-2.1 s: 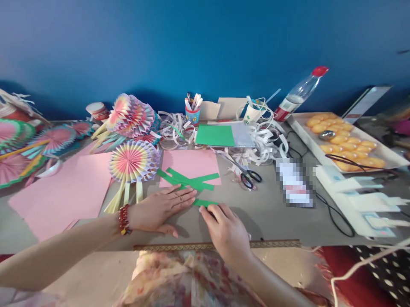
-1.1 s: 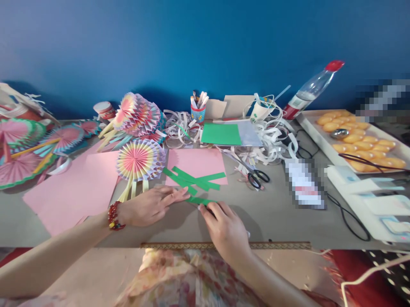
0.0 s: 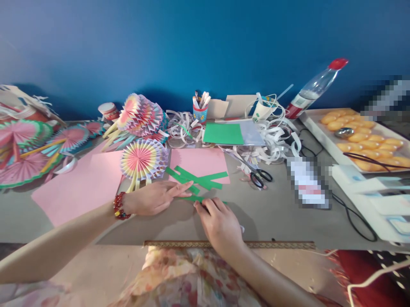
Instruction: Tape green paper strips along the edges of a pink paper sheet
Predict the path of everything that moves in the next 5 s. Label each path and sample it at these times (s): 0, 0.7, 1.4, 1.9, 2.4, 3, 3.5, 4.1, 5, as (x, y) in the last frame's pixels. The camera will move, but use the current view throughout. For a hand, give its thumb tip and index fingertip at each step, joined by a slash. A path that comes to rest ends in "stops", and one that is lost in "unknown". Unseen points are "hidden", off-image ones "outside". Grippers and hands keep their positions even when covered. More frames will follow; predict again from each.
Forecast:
craft knife: (195, 205) (185, 218) (218, 229) (226, 226) (233, 224) (238, 228) (246, 238) (241, 206) (240, 208)
green paper strip: (201, 199) (201, 199) (208, 196) (207, 191) (211, 199) (205, 204) (198, 190) (216, 203) (225, 203)
left hand: (172, 198)/(194, 183) (182, 201)/(197, 187) (194, 191)/(192, 194) (194, 189)/(196, 190) (198, 192)/(195, 196) (195, 191)/(200, 196) (200, 182)/(207, 186) (211, 211)/(212, 213) (209, 244)/(226, 206)
right hand: (202, 212)/(196, 204) (191, 223)/(185, 217) (229, 232)/(220, 230) (238, 231)/(226, 225) (248, 230)/(234, 224) (254, 234)/(238, 225) (262, 244)/(249, 233) (254, 214)/(241, 206) (251, 214)/(239, 207)

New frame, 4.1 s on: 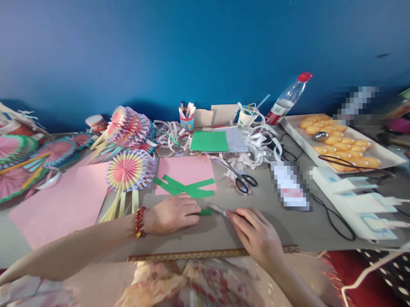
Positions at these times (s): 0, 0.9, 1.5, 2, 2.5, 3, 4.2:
craft knife: (226, 213) (225, 215) (225, 216) (222, 217) (220, 218) (218, 218) (206, 219)
left hand: (197, 219)/(198, 221) (194, 255)/(211, 213) stops
right hand: (238, 220)/(226, 213) (235, 220)/(225, 214) (232, 220)/(224, 216) (230, 222)/(221, 216) (229, 223)/(219, 217) (227, 222)/(218, 217) (213, 225)/(205, 220)

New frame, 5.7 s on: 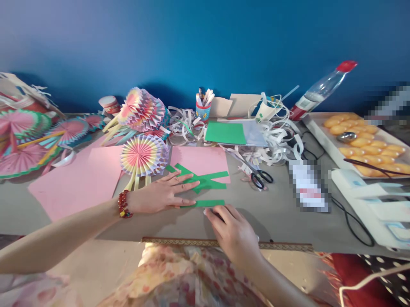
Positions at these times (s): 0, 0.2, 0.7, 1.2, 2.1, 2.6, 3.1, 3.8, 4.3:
craft knife: (206, 211) (206, 212) (205, 212) (205, 212) (193, 211) (195, 230) (233, 219) (248, 211) (241, 209)
left hand: (180, 203)/(197, 204) (180, 203)/(197, 204) (179, 205)/(196, 204) (179, 205)/(197, 203) (175, 198)/(196, 204) (185, 210)/(195, 202) (194, 199)/(194, 197) (200, 201)/(197, 203) (201, 199)/(198, 202)
right hand: (215, 219)/(206, 211) (215, 218)/(206, 210) (214, 219)/(205, 211) (214, 218)/(205, 211) (199, 219)/(192, 211) (202, 233)/(196, 230) (248, 224)/(234, 218) (264, 220)/(249, 210) (255, 214)/(240, 207)

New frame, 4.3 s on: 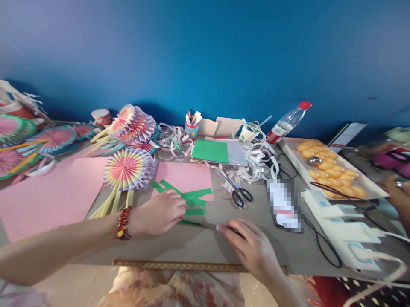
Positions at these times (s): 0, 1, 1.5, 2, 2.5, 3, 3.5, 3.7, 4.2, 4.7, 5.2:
craft knife: (220, 228) (217, 227) (217, 226) (217, 227) (216, 228) (217, 232) (217, 233) (217, 235) (216, 236) (216, 239) (217, 241)
green paper strip: (188, 223) (189, 223) (189, 223) (189, 222) (194, 227) (198, 226) (205, 226) (205, 229) (208, 229) (207, 231) (202, 235)
left hand: (182, 217)/(178, 220) (183, 216)/(180, 216) (183, 217)/(180, 217) (182, 215)/(180, 217) (183, 224)/(187, 223) (186, 226)/(192, 223) (189, 267)/(208, 229) (189, 269)/(208, 228) (187, 274)/(209, 229) (187, 275)/(209, 230) (183, 286)/(204, 237)
right hand: (232, 234)/(219, 226) (231, 231)/(218, 226) (229, 230)/(217, 225) (228, 230)/(216, 226) (226, 232)/(215, 227) (228, 235)/(218, 233) (226, 238)/(215, 234) (225, 240)/(214, 235) (224, 241)/(214, 237) (225, 245)/(215, 239) (227, 248)/(215, 242)

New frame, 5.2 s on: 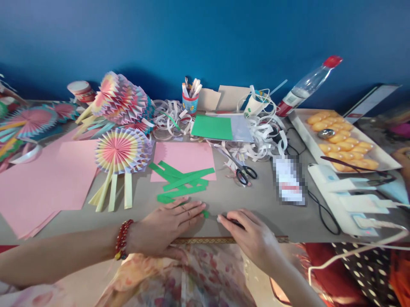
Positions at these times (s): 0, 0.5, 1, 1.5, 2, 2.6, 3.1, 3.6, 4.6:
craft knife: (221, 218) (216, 192) (216, 189) (214, 189) (216, 191) (213, 191) (213, 192) (211, 191) (205, 191)
green paper strip: (206, 213) (203, 189) (202, 186) (203, 186) (202, 186) (202, 187) (202, 187) (199, 186) (197, 187)
green paper strip: (183, 192) (181, 181) (187, 181) stops
left hand: (189, 259)/(207, 215) (194, 231)/(205, 190) (193, 226)/(204, 187) stops
right hand: (231, 224)/(219, 219) (223, 195)/(213, 193) (224, 191)/(214, 190) (222, 192)/(212, 191) (226, 194)/(214, 192) (221, 195)/(212, 193) (221, 196)/(211, 193) (220, 195)/(211, 192) (214, 196)/(204, 192)

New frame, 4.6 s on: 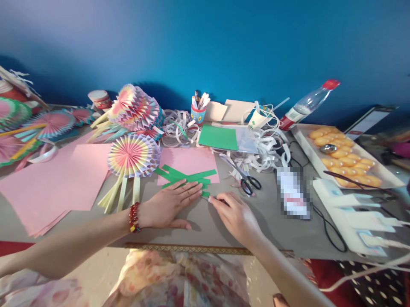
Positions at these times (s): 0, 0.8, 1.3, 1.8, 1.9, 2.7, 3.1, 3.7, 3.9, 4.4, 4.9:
craft knife: (211, 200) (209, 200) (211, 202) (206, 199) (205, 199) (204, 200) (206, 199) (204, 201) (201, 200) (203, 201) (198, 201)
green paper strip: (204, 194) (200, 194) (200, 195) (198, 195) (194, 194) (195, 195) (195, 195) (195, 195) stops
left hand: (193, 230)/(206, 193) (185, 231)/(199, 194) (185, 232)/(199, 194) (184, 225)/(197, 190) (181, 218)/(194, 186) unknown
right hand: (220, 204)/(210, 200) (217, 203)/(208, 201) (217, 205)/(208, 202) (211, 203)/(205, 202) (211, 202)/(205, 202) (210, 203)/(203, 202) (213, 203)/(205, 201) (210, 205)/(202, 202) (209, 204)/(201, 201) (211, 205)/(202, 202) (203, 205)/(197, 204)

